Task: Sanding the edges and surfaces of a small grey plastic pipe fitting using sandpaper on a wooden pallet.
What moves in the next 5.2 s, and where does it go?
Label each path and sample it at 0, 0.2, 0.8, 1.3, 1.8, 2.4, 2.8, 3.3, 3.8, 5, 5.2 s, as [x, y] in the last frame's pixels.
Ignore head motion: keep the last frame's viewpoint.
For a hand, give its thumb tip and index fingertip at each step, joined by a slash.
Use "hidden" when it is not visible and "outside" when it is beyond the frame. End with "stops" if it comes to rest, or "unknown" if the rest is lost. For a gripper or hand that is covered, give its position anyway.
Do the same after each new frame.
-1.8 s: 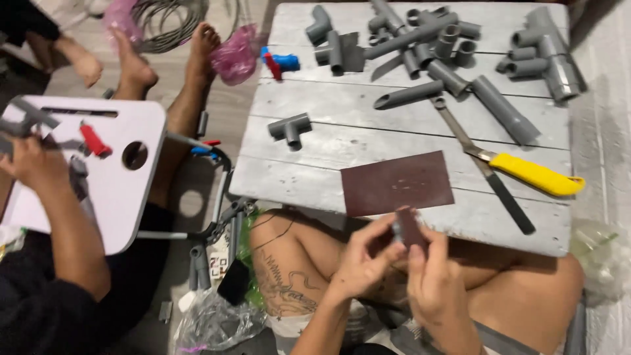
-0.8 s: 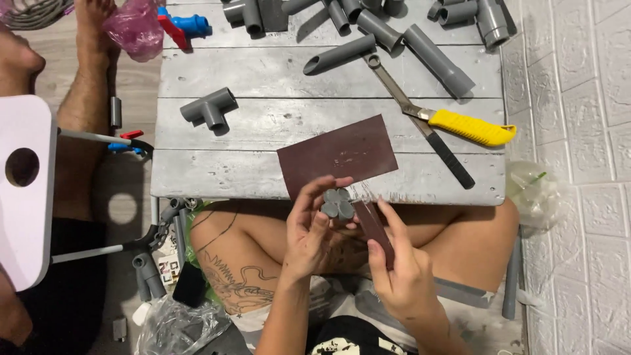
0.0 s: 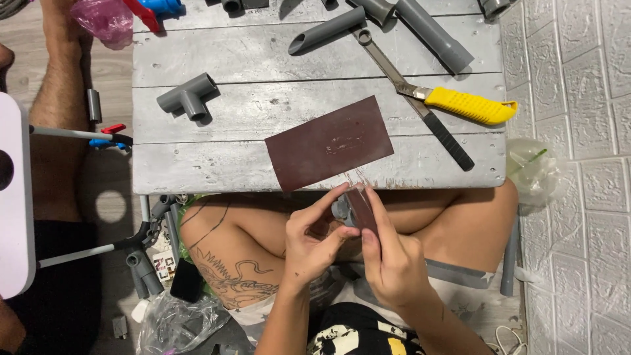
small grey clover-shaped plastic fitting: [342, 209] [330, 198] [330, 212] [339, 215] [314, 194] [329, 195] [334, 194] [347, 177] [347, 142] [336, 143] [334, 145]
pipe wrapped in brown sandpaper: [361, 211] [354, 224] [347, 219] [350, 204] [390, 77] [396, 62] stops
left hand: [359, 233]/[346, 187] [345, 223]/[327, 176] [346, 236]/[335, 188] [352, 239]/[340, 198] [312, 214]/[303, 170] [319, 205]/[318, 165] [328, 210]/[315, 160] [327, 202]/[311, 157] [322, 173]/[312, 148] [322, 179]/[305, 143] [324, 178]/[305, 143]
right hand: [368, 231]/[372, 189] [361, 242]/[363, 201] [356, 237]/[359, 193] [357, 220]/[360, 179] [385, 93]/[405, 76] [340, 200]/[326, 184] [345, 194]/[334, 190] [362, 185]/[358, 176] [344, 168]/[338, 142] [337, 159]/[324, 135] [334, 163]/[322, 140]

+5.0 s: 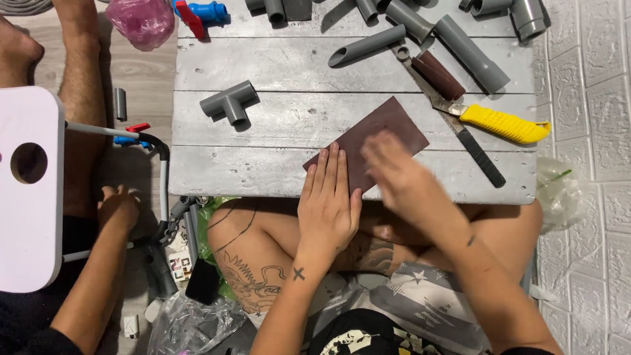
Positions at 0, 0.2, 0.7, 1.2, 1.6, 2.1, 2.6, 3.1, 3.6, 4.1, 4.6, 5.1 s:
small grey clover-shaped plastic fitting: [375, 153] [371, 154] [371, 154] [401, 131] [401, 135] [403, 134] [362, 162] [376, 149] [366, 161] [393, 149] [380, 151] [317, 145]
flat brown sandpaper sheet: [366, 150] [366, 150] [366, 150] [366, 150] [366, 150] [366, 150] [366, 150] [362, 151] [371, 146] [371, 151] [370, 152] [339, 158]
left hand: [358, 188]/[342, 151] [360, 188]/[342, 150] [361, 190]/[344, 151] [362, 189]/[343, 150] [361, 189]/[343, 151] [361, 188]/[343, 150] [359, 188]/[345, 150] [361, 187]/[344, 149] [355, 178]/[341, 136] [355, 180]/[342, 137] [347, 176]/[343, 137] [298, 169]/[300, 135]
right hand: [373, 169]/[364, 145] [368, 172]/[359, 149] [374, 170]/[363, 148] [394, 144]/[393, 119] [397, 148]/[393, 120] [394, 151]/[392, 122] [359, 178]/[347, 152] [386, 170]/[366, 141] [355, 195]/[352, 158] [373, 212]/[385, 135] [379, 167]/[362, 150] [308, 162]/[295, 143]

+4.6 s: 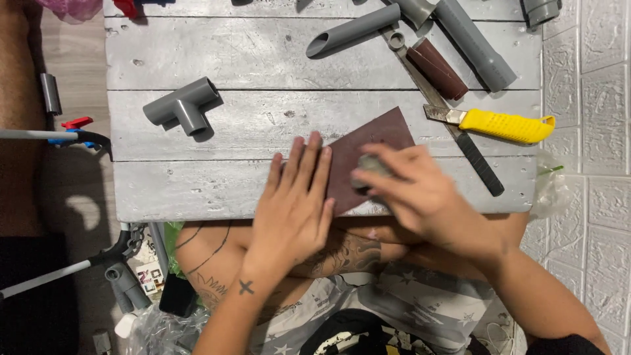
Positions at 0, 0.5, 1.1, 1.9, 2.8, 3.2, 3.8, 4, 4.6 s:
small grey clover-shaped plastic fitting: [371, 172] [296, 168] [298, 161] [377, 180] [299, 158] [348, 168] [295, 163] [286, 159] [352, 172]
flat brown sandpaper sheet: [358, 164] [323, 170] [318, 160] [321, 155] stops
left hand: [333, 196]/[326, 147] [274, 187]/[274, 150] [267, 173]/[267, 129] [267, 172]/[266, 127] [266, 169]/[265, 125] [268, 168]/[268, 126] [269, 174]/[263, 127] [267, 169]/[265, 125] [270, 168]/[270, 126]
right hand: [370, 189]/[350, 172] [287, 187]/[269, 166] [298, 171]/[281, 156] [378, 196]/[361, 173] [308, 167]/[283, 152] [346, 226]/[337, 164] [312, 178]/[281, 158] [296, 167]/[272, 154] [348, 213]/[339, 169]

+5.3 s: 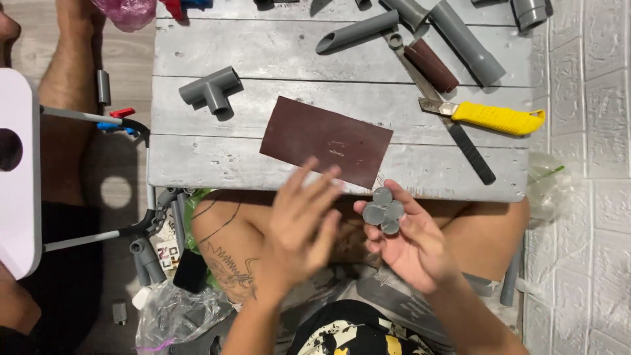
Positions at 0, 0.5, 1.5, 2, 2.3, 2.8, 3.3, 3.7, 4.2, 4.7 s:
small grey clover-shaped plastic fitting: [384, 211] [381, 222] [377, 230] [378, 231] [379, 228] [379, 223] [380, 226] [374, 230] [381, 229] [383, 230]
left hand: [339, 211]/[343, 184] [378, 238]/[382, 220] [372, 224]/[371, 223] [309, 216]/[316, 208] [339, 217]/[335, 221] [363, 243]/[366, 232] [368, 232]/[370, 228] [364, 237]/[362, 230] [374, 250]/[377, 240] [380, 254]/[378, 238]
right hand: [403, 219]/[388, 178] [392, 238]/[386, 203] [381, 249]/[377, 216] [391, 242]/[384, 214] [394, 237]/[391, 213] [393, 237]/[391, 215] [386, 244]/[390, 222] [384, 246]/[385, 222] [384, 250]/[395, 232] [378, 255]/[397, 238]

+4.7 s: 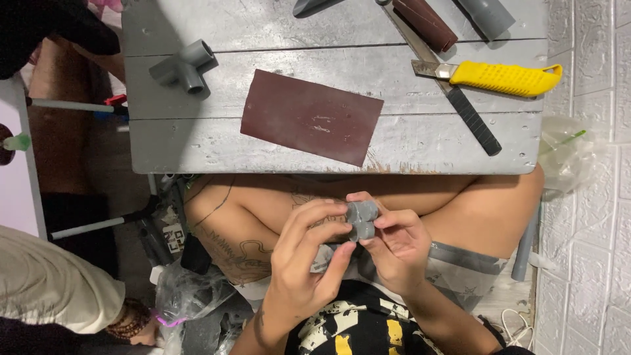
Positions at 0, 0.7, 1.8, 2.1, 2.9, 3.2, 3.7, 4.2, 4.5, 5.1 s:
small grey clover-shaped plastic fitting: [361, 219] [358, 226] [364, 226] [359, 226] [362, 214] [359, 217] [355, 225] [350, 211] [311, 196] [315, 177]
pipe wrapped in brown sandpaper: [425, 23] [425, 23] [425, 23] [425, 23] [425, 23] [425, 23] [425, 23] [425, 23] [425, 23] [389, 80]
left hand: [353, 247]/[349, 230] [347, 242]/[345, 233] [333, 221]/[336, 203] [339, 216]/[338, 206] [348, 227]/[339, 214] [351, 229]/[334, 212] [341, 233]/[338, 225] [365, 236]/[338, 185] [308, 214]/[307, 164] [312, 191]/[312, 147]
right hand: [361, 245]/[380, 226] [349, 240]/[372, 236] [380, 240]/[369, 200] [371, 247]/[366, 210] [376, 217]/[361, 191] [371, 218]/[354, 196] [363, 223]/[348, 204] [360, 228]/[364, 190] [366, 187]/[366, 168] [389, 111]/[394, 93]

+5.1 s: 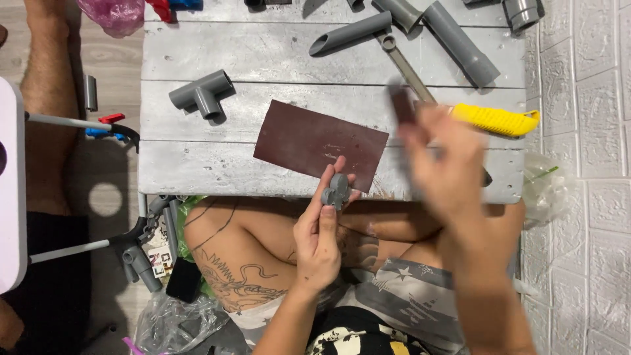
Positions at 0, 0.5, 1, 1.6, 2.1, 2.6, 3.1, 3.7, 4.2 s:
small grey clover-shaped plastic fitting: [336, 192] [348, 192] [336, 195] [338, 204] [345, 213] [332, 204] [355, 242] [359, 194] [348, 147]
pipe wrapped in brown sandpaper: [404, 108] [370, 176] [356, 187] [351, 180] [370, 126] [428, 70] stops
flat brown sandpaper sheet: [321, 145] [321, 145] [321, 145] [321, 145] [321, 145] [321, 145] [321, 145] [321, 145] [338, 148]
left hand: [334, 205]/[333, 165] [353, 207]/[343, 168] [350, 216]/[327, 176] [357, 226]/[330, 188] [352, 231]/[339, 194] [311, 210]/[328, 178] [356, 250]/[344, 243] [240, 170]/[253, 167] [326, 172]/[317, 148]
right hand: [402, 135]/[406, 120] [361, 190]/[358, 188] [354, 205]/[349, 212] [354, 195]/[348, 170] [367, 147]/[372, 122] [366, 197]/[348, 174] [361, 258]/[358, 238] [366, 206]/[364, 189] [348, 178]/[340, 152]

